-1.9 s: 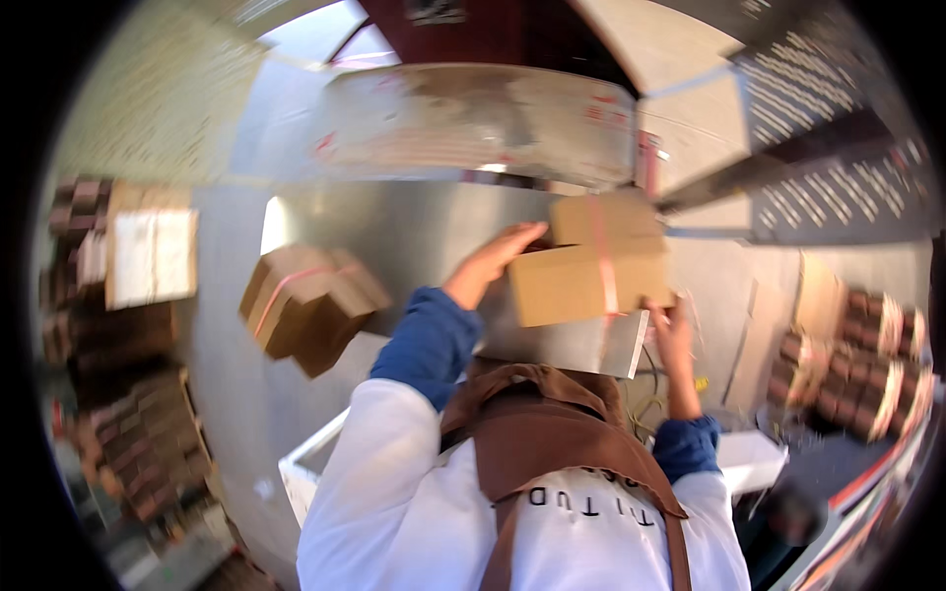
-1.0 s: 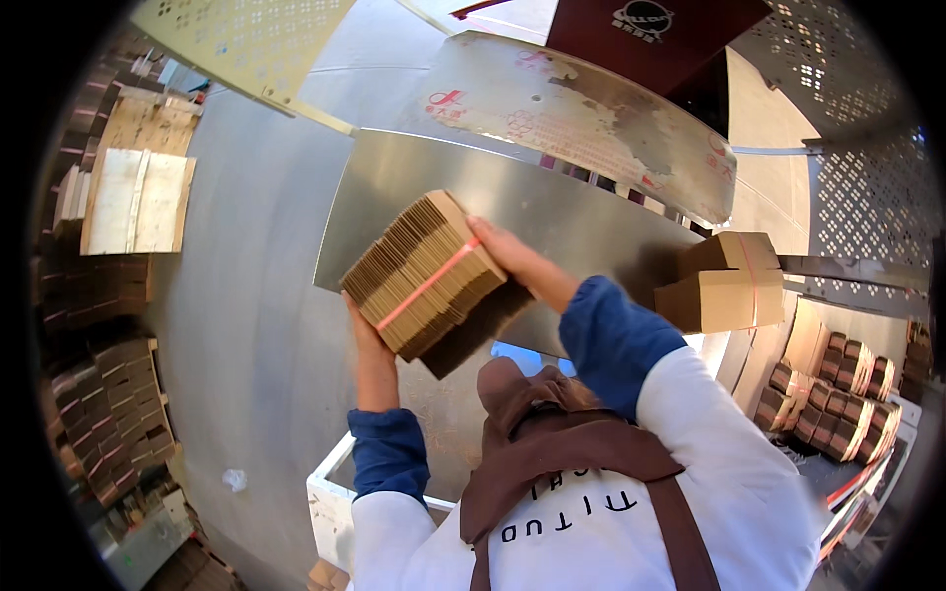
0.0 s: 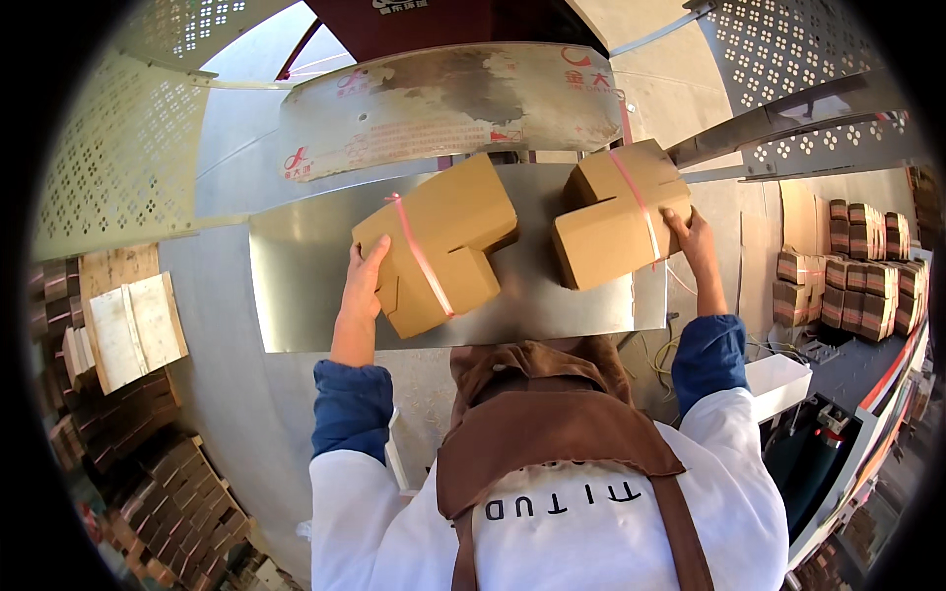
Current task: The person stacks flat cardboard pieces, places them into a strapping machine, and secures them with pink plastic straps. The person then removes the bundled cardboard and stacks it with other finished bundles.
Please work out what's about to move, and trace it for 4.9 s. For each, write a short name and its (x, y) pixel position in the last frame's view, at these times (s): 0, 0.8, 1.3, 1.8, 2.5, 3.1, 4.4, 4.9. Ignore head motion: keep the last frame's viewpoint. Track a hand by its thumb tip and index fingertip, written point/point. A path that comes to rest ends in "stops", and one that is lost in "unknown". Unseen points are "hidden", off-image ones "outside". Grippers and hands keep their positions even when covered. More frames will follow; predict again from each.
strapped cardboard bundle: (621, 214) (619, 231) (609, 235) (580, 160) (602, 141) stops
strapped cardboard bundle: (435, 245) (500, 229) (489, 228) (459, 147) (479, 135) (485, 139) stops
left hand: (388, 240)/(371, 235) (461, 214)/(434, 202) (440, 254)/(436, 243) (416, 177)/(413, 176) (437, 150)/(430, 152) (422, 143)/(441, 150) stops
right hand: (663, 211)/(682, 202) (665, 233)/(676, 227) (672, 251)/(671, 248) (642, 184)/(642, 197) (623, 156)/(636, 132) (568, 156)/(557, 131) (561, 159)/(553, 131) (557, 158)/(551, 130)

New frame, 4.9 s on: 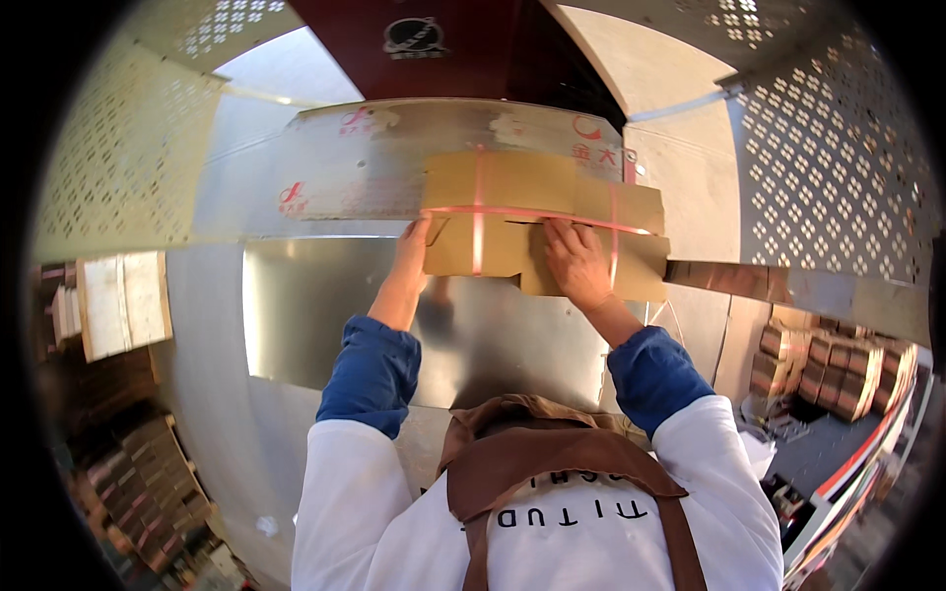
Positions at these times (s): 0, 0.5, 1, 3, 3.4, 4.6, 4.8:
strapped cardboard bundle: (600, 241) (604, 241) (584, 251) (239, 399) (239, 399) hidden hidden
strapped cardboard bundle: (488, 211) (482, 210) (467, 237) (276, 299) hidden hidden hidden
left hand: (425, 211)/(434, 218) (421, 214)/(433, 218) (406, 256)/(419, 254) (484, 505)/(490, 497) (459, 508)/(460, 505) (546, 568)/(560, 568) (538, 579)/(550, 580)
right hand: (550, 251)/(549, 223) (549, 253)/(549, 226) (617, 218)/(640, 193) (381, 401)/(381, 392) (356, 432)/(353, 425) (447, 574)/(446, 573) (451, 580)/(450, 579)

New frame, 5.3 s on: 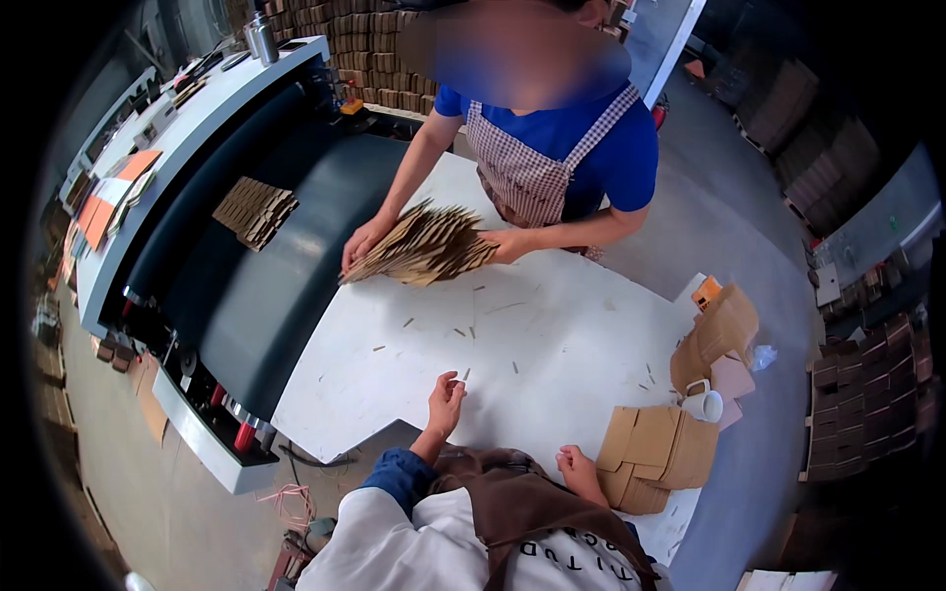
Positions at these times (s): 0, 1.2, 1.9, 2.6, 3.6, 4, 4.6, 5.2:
left hand: (461, 386)/(455, 375) (468, 393)/(467, 386) (472, 390)/(472, 383) (475, 391)/(474, 384) (474, 390)/(473, 384) (475, 388)/(474, 382) (458, 382)/(457, 375) (457, 346)/(453, 338)
right hand: (559, 457)/(563, 450) (548, 463)/(553, 457) (547, 458)/(553, 453) (546, 459)/(553, 453) (545, 459)/(552, 455) (545, 458)/(553, 453) (538, 462)/(545, 457) (535, 466)/(542, 460)

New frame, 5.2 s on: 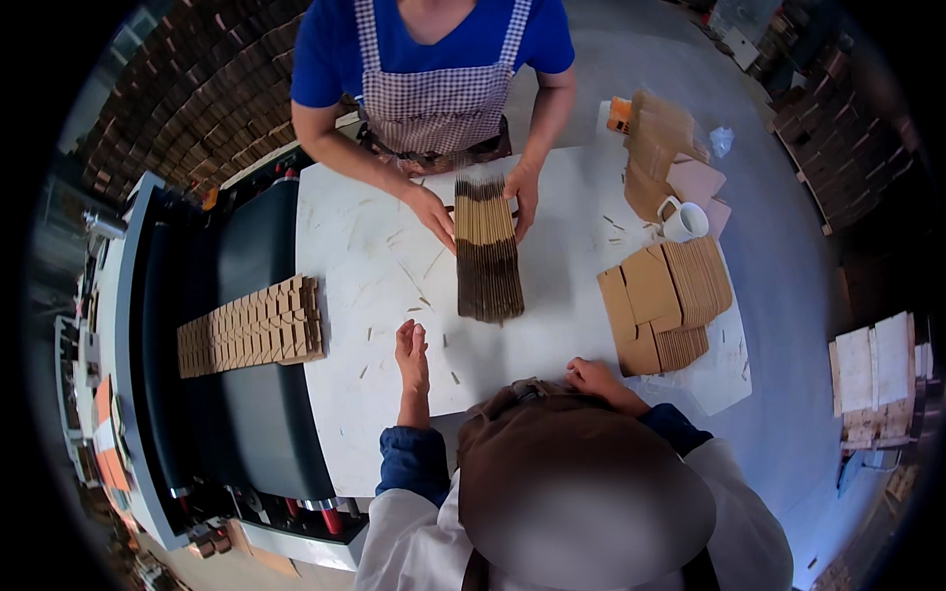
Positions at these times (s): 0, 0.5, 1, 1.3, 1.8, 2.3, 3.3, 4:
stack of unstrapped flat cardboard pieces: (664, 303) (664, 303) (620, 312) (627, 306) (619, 309) (598, 327) (477, 448) outside
left hand: (420, 328)/(414, 322) (532, 349)/(520, 326) (601, 331)/(573, 272) (649, 330)/(654, 284) (653, 323)/(658, 268) (573, 381)/(542, 311) (535, 528)/(456, 548) outside
right hand: (566, 376)/(569, 366) (714, 329)/(712, 334) (708, 290)/(689, 299) (710, 286)/(688, 293) (699, 291)/(679, 292) (674, 302)/(663, 292) (485, 403)/(479, 403) outside

